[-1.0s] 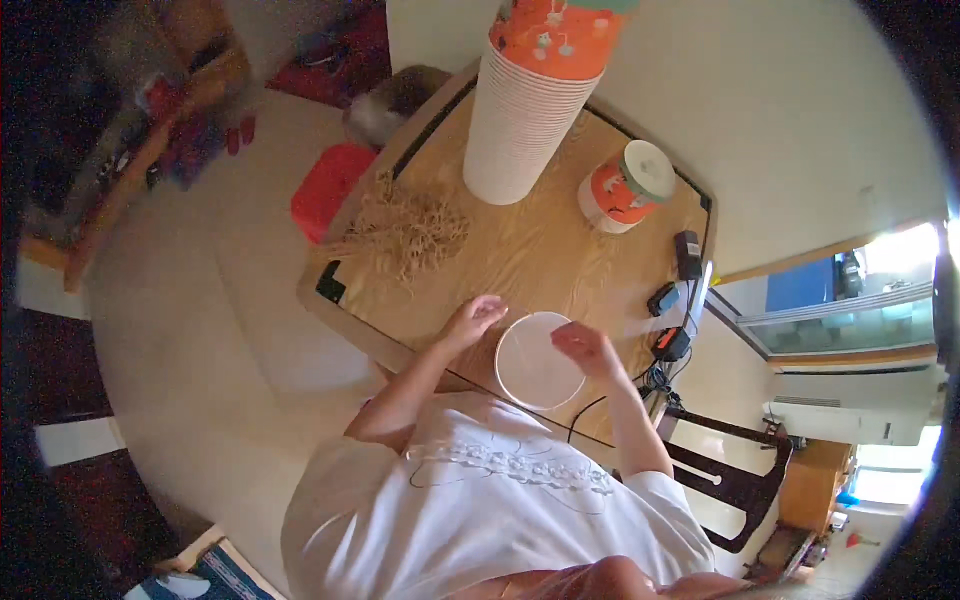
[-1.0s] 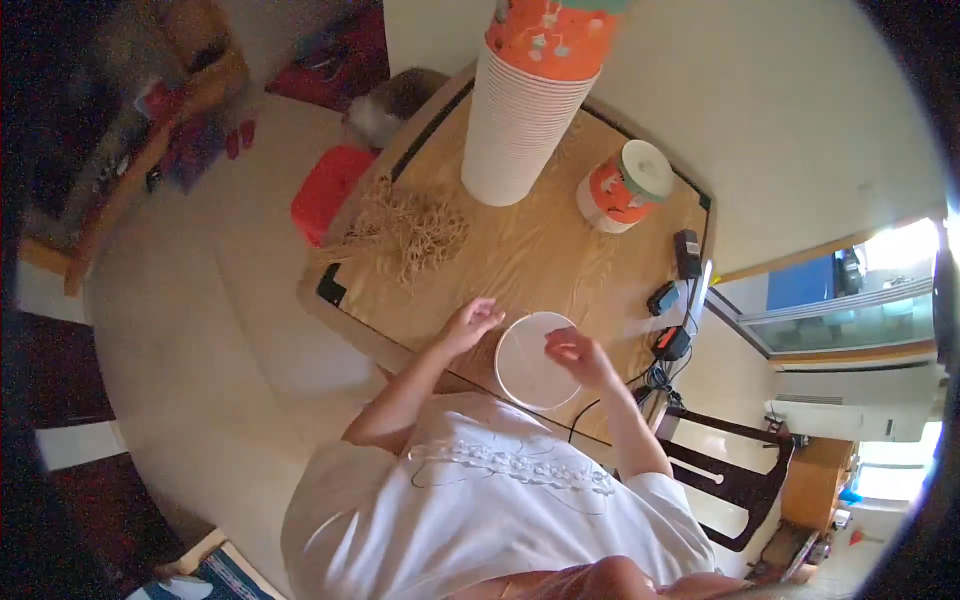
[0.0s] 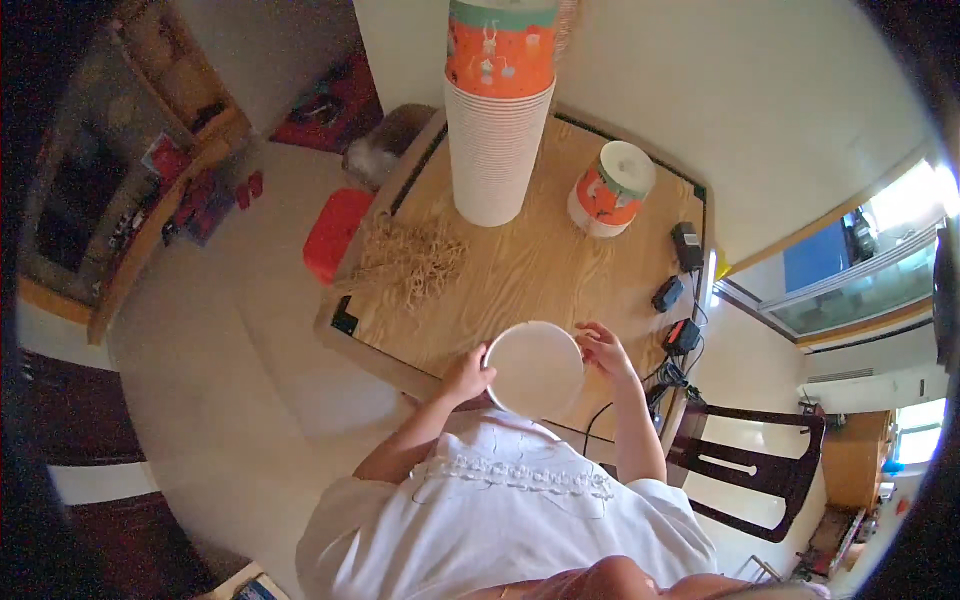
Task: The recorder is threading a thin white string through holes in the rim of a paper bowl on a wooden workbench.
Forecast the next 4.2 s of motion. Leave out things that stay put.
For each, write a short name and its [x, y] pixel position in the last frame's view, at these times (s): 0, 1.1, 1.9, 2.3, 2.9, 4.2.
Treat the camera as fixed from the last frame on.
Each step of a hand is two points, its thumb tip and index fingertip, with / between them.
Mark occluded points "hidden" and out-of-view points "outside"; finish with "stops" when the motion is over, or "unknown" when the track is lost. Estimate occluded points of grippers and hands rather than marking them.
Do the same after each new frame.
orange and green paper bowl: [534, 371] [589, 280] [629, 168] [625, 183] [621, 184] [609, 176]
left hand: [490, 366]/[491, 347] [510, 324]/[517, 290] [578, 239]/[584, 223] [576, 240]/[584, 223] [579, 236]/[585, 219] [499, 151]/[503, 114]
right hand: [581, 336]/[580, 325] [636, 286]/[637, 251] [656, 198]/[657, 173] [638, 218]/[643, 193] [636, 222]/[635, 192] [542, 30]/[537, 7]

